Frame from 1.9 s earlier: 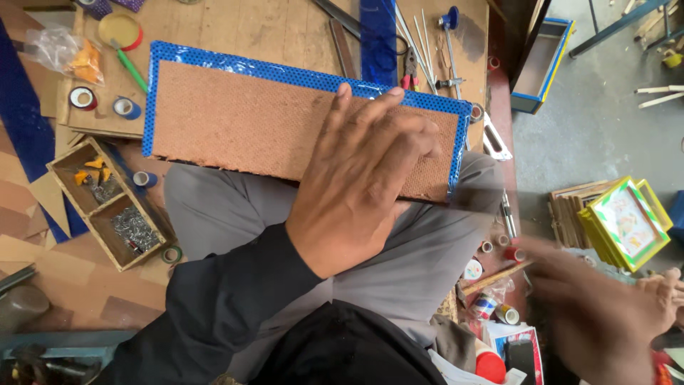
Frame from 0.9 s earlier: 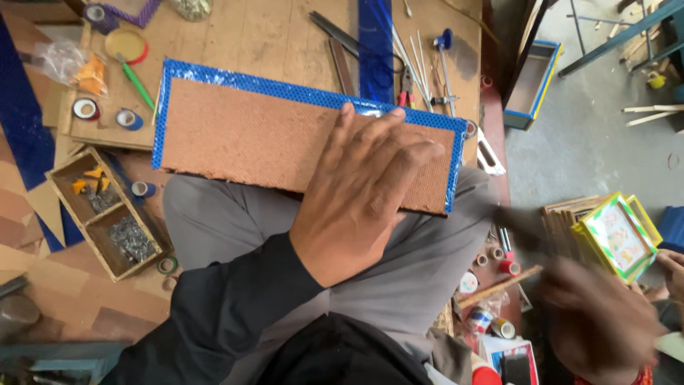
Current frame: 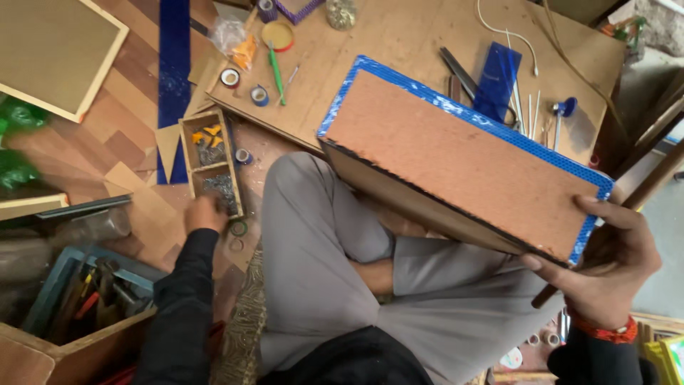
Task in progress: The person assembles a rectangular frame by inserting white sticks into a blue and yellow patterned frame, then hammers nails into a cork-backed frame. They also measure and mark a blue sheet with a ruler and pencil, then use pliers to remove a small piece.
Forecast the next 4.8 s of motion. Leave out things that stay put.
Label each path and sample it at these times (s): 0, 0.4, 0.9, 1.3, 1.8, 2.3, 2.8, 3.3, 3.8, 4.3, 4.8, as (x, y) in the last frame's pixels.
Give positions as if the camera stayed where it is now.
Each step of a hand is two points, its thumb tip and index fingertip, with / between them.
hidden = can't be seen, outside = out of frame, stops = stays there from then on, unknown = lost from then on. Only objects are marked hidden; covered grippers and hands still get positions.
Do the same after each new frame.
arched mirror with hardboard back and blue-trimmed box shelf: (454, 171) (492, 164) (502, 176) (510, 179) (502, 162) (491, 162) (485, 158) (480, 161) (483, 159) (488, 161) (480, 166)
hammer with wooden handle: (625, 209) (640, 203) (634, 236) (639, 229) (567, 211) (522, 216) (560, 189) (497, 208) (598, 138) (567, 143) (566, 140)
small metal nail: hidden hidden hidden (388, 147) (404, 154) (407, 156) hidden hidden hidden hidden hidden
left hand: (224, 191)/(224, 183) (232, 185)/(231, 183) (234, 164)/(226, 158) (384, 151)/(380, 145) (400, 157)/(397, 149) (400, 162)/(397, 150) (402, 180)/(404, 109) (397, 178)/(399, 107) (383, 166)/(381, 155) (419, 182)/(414, 173) (318, 105)/(314, 60)
right hand: (526, 253)/(583, 210) (570, 249)/(622, 203) (579, 262)/(630, 207) (573, 264)/(627, 211) (567, 276)/(588, 237) (531, 266)/(526, 224) (561, 256)/(551, 209) (553, 273)/(533, 226) (546, 229)/(560, 180) (508, 234)/(526, 190) (503, 234)/(523, 188)

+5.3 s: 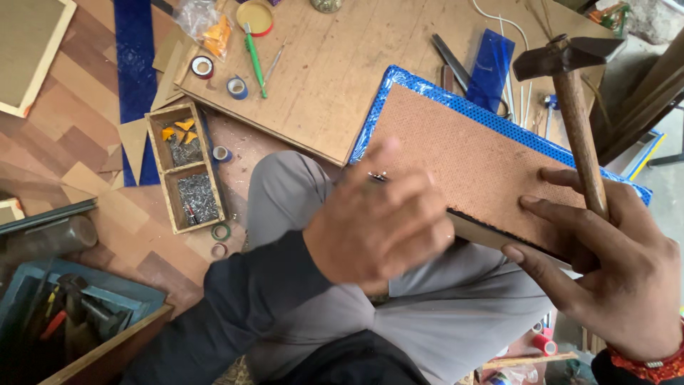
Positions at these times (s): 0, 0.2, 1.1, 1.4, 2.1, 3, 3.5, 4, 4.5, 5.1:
arched mirror with hardboard back and blue-trimmed box shelf: (486, 173) (486, 174) (480, 168) (476, 168) (464, 168) (468, 172) (464, 170) (466, 169) (472, 163) (488, 123)
hammer with wooden handle: (584, 144) (586, 146) (575, 140) (584, 142) (610, 143) (543, 272) outside (555, 267) (626, 196) (580, 237)
left hand: (419, 223)/(425, 223) (280, 172)/(280, 170) (213, 193)/(209, 189) (213, 187)/(211, 183) (409, 209)/(412, 205) (453, 220)/(459, 201) (437, 221)/(473, 166) (444, 219)/(476, 165) (384, 190)/(334, 152) (432, 135)/(398, 90)
right hand: (510, 248)/(535, 202) (512, 246)/(534, 201) (513, 244)/(528, 202) (558, 228)/(542, 196) (592, 217)/(620, 148) (582, 339)/(569, 297) (586, 339)/(567, 296) (578, 330)/(571, 280) (560, 253)/(594, 221) (584, 211)/(605, 205)

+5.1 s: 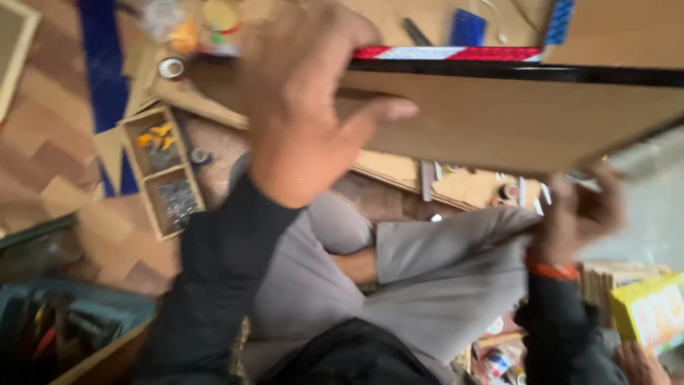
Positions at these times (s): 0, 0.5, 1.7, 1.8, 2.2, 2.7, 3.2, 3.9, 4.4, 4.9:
arched mirror with hardboard back and blue-trimmed box shelf: (460, 102) (322, 106) (325, 104) (325, 104) (325, 104) (313, 106) stops
hammer with wooden handle: (561, 209) (541, 102) (523, 117) (521, 135) (524, 172) (519, 150) (523, 141) (594, 151) (560, 149) (528, 177)
left hand: (397, 115)/(355, 72) (340, 116)/(329, 82) (185, 186)/(180, 185) (182, 180)/(175, 178) (347, 110)/(356, 98) (415, 110)/(415, 96) (419, 118)/(418, 96) (408, 118)/(427, 56) (199, 147)/(190, 140) (182, 190)/(184, 186)
right hand: (563, 182)/(583, 175) (461, 150)/(489, 120) (499, 170)/(534, 126) (510, 189)/(549, 143) (514, 232)/(533, 194) (535, 212)/(538, 173) (536, 203)/(537, 163) (552, 203)/(545, 169) (545, 210)/(561, 169) (522, 228)/(532, 192)

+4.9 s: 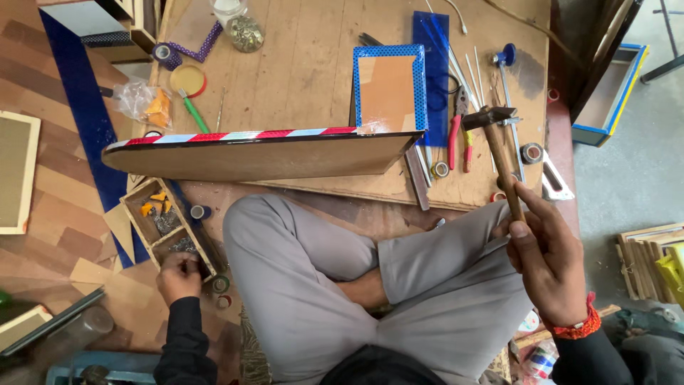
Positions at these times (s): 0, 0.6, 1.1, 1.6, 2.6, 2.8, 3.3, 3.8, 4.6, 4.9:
arched mirror with hardboard back and blue-trimmed box shelf: (280, 150) (277, 151) (277, 153) (279, 151) (312, 101) (362, 66) (306, 90) (308, 105) (293, 111) (300, 112)
hammer with wooden handle: (506, 176) (520, 168) (500, 160) (480, 165) (416, 294) (416, 294) (416, 294) (416, 294) (412, 282) (345, 139)
left hand: (188, 247)/(189, 244) (405, 124)/(396, 116) (405, 133)/(402, 123) (387, 142)/(391, 92) (214, 141)/(143, 127) (114, 143)/(101, 123) (192, 250)/(190, 239) (199, 244)/(200, 238) (188, 112)/(175, 111) (197, 120)/(187, 116)
right hand: (516, 227)/(519, 186) (539, 218)/(543, 183) (547, 212)/(532, 176) (552, 219)/(539, 183) (421, 236)/(461, 163) (416, 141)/(459, 98) (311, 113)/(339, 85) (272, 122)/(276, 98) (455, 288)/(435, 269) (435, 226)/(420, 184)

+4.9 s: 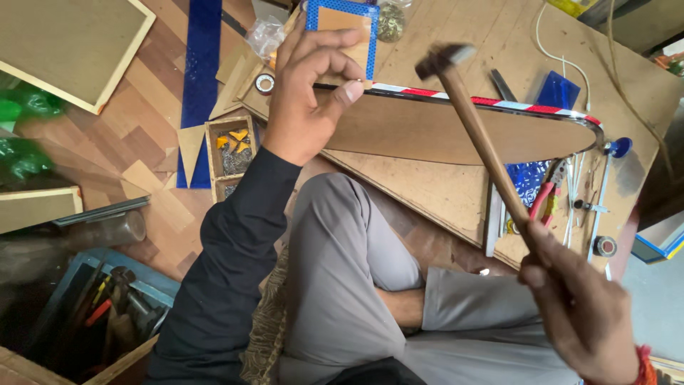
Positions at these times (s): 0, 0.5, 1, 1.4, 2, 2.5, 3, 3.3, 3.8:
hammer with wooden handle: (494, 166) (483, 125) (499, 140) (495, 137) (484, 169) (454, 158) (422, 141) (416, 153) (547, 150)
left hand: (356, 88)/(353, 81) (361, 92)/(359, 80) (360, 104)/(346, 46) (361, 101)/(344, 45) (258, 203)/(256, 193) (269, 122)/(265, 117) (329, 82)/(323, 74) (331, 81)/(324, 72) (332, 94)/(311, 42)
right hand: (531, 280)/(536, 236) (528, 246)/(527, 207) (548, 248)/(548, 222) (527, 249)/(522, 211) (533, 261)/(542, 222) (510, 247)/(513, 210) (494, 238)/(487, 198) (496, 238)/(491, 207) (541, 228)/(552, 197)

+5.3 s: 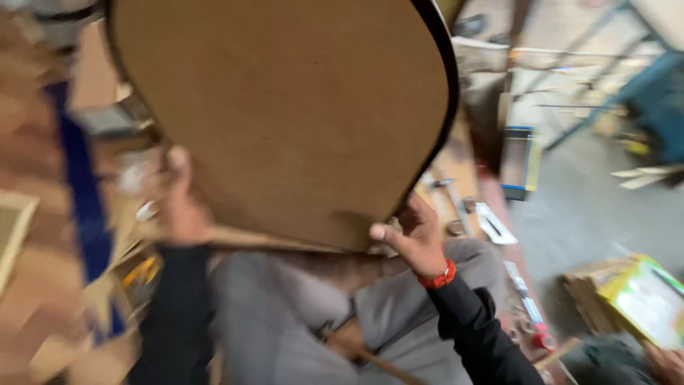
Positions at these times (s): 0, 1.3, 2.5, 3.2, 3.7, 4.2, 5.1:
arched mirror with hardboard back and blue-trimmed box shelf: (289, 112) (184, 243) (316, 136) (635, 147) (562, 135) (517, 128) (496, 121)
left hand: (178, 151)/(172, 136) (71, 277)/(43, 233) (222, 174)/(178, 139) (236, 234)/(203, 214) (247, 231)/(217, 217) (247, 238)/(231, 223) (247, 238)/(239, 230)
right hand: (369, 232)/(381, 194) (241, 235)/(250, 213) (369, 133)/(384, 102) (668, 127)/outside unknown

